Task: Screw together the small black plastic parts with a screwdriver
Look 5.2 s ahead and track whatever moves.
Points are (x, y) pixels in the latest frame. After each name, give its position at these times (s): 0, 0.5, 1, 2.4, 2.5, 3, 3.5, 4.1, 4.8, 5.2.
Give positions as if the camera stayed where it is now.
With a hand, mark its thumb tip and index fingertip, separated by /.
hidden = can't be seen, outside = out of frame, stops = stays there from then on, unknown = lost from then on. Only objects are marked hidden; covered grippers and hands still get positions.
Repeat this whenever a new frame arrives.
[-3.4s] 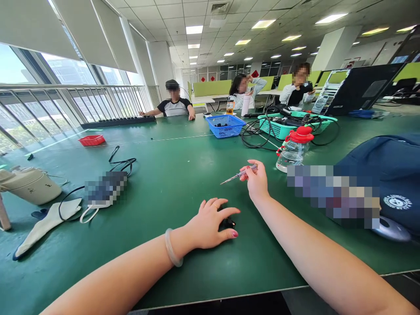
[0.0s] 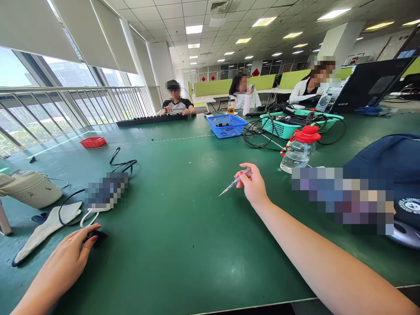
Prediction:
black plastic housing block: (96, 235) (96, 241) (96, 241) (93, 233) (94, 235) (150, 210) (220, 202) (215, 202) stops
right hand: (239, 172)/(240, 167) (238, 171)/(240, 167) (238, 173)/(239, 167) (237, 172)/(238, 167) (237, 172)/(238, 167) (238, 172)/(242, 164) (230, 179)/(228, 170) (228, 181)/(232, 167) (229, 181)/(234, 168) (233, 173)/(235, 159)

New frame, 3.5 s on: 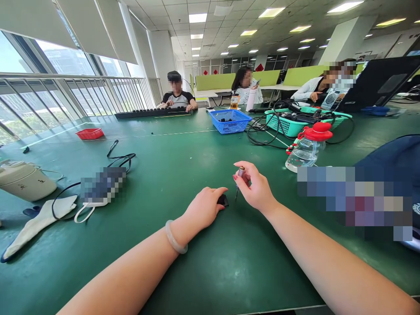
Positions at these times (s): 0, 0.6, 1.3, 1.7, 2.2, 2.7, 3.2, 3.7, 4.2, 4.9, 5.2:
left hand: (221, 206)/(227, 191) (222, 210)/(218, 196) stops
right hand: (234, 177)/(233, 167) (232, 179)/(237, 164) (233, 178)/(239, 165) (239, 170)/(240, 155) (237, 169)/(241, 154) (237, 168)/(243, 155) (238, 168)/(244, 156) (235, 171)/(240, 163) (237, 170)/(243, 163) (240, 170)/(245, 162) (241, 169)/(247, 160)

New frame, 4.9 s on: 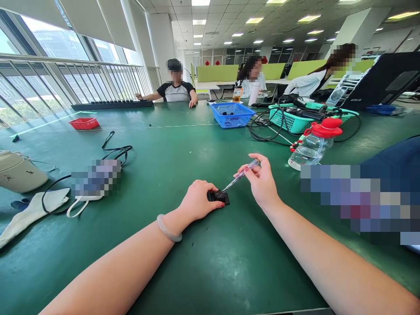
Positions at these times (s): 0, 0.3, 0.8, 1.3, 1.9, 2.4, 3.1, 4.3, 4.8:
left hand: (224, 204)/(218, 196) (223, 204)/(218, 196) (223, 204)/(218, 195) (221, 201)/(217, 193) (217, 196)/(214, 189) (217, 196)/(215, 190) (216, 196)/(214, 189) (216, 196)/(214, 190) (216, 196)/(218, 186)

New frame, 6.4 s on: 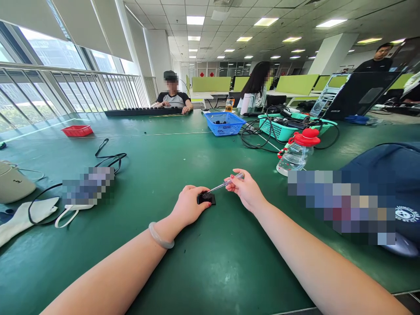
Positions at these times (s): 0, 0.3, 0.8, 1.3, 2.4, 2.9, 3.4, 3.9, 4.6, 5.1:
clear-handled screwdriver: (226, 184) (227, 183) (225, 184) (225, 184) (229, 181) (230, 188) (223, 205) (226, 199) (228, 180) (218, 188)
small round black plastic insert: hidden hidden hidden hidden hidden hidden (205, 192) (207, 187) (219, 181) (219, 181)
right hand: (228, 174)/(234, 171) (228, 176)/(233, 172) (226, 177)/(230, 173) (225, 175)/(228, 175) (232, 170)/(236, 173) (226, 182)/(234, 186) (215, 204)/(221, 215) (220, 195)/(220, 205) (226, 177)/(235, 167) (219, 187)/(214, 177)

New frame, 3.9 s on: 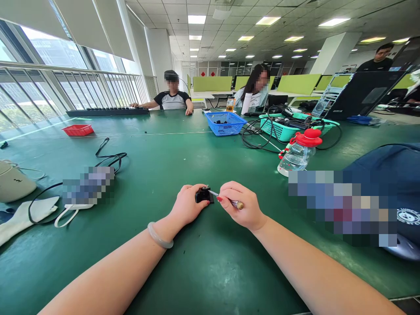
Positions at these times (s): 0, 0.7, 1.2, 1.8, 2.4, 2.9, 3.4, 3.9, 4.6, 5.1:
clear-handled screwdriver: (226, 199) (228, 181) (217, 189) (224, 184) (230, 180) (221, 188) (222, 187) (221, 192) (225, 187) (220, 189)
small round black plastic insert: (206, 188) (218, 181) stops
right hand: (220, 195)/(220, 206) (226, 178)/(235, 167) (219, 188)/(213, 177) (228, 181)/(227, 170) (233, 173)/(237, 164) (222, 186)/(219, 174) (222, 185)/(218, 175) (222, 190)/(220, 177) (226, 186)/(228, 174) (222, 188)/(221, 177)

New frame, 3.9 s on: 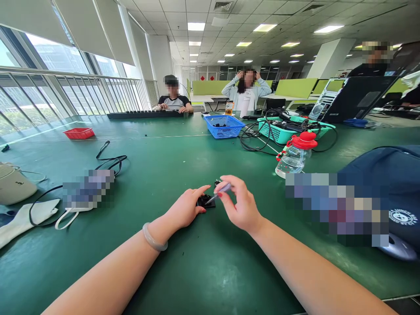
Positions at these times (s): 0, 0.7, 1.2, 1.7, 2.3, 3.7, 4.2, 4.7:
clear-handled screwdriver: (219, 193) (223, 189) (219, 190) (233, 175) (237, 179) (237, 184) stops
black plastic housing block: (205, 201) (205, 201) (206, 200) (205, 201) (204, 199) (107, 240) (65, 237) (55, 242)
black plastic square frame: hidden hidden (205, 192) (194, 193) hidden hidden hidden hidden
left hand: (202, 209)/(209, 187) (202, 208)/(209, 187) (203, 198)/(209, 185) (190, 194)/(194, 188) (208, 202)/(208, 194) (118, 235)/(116, 235) (77, 229)/(73, 229) unknown
right hand: (221, 192)/(218, 179) (224, 187)/(226, 176) (220, 189)/(220, 179) (235, 174)/(238, 168) (241, 174)/(243, 169) (243, 172)/(247, 171) (240, 173)/(244, 172) (240, 175)/(242, 172)

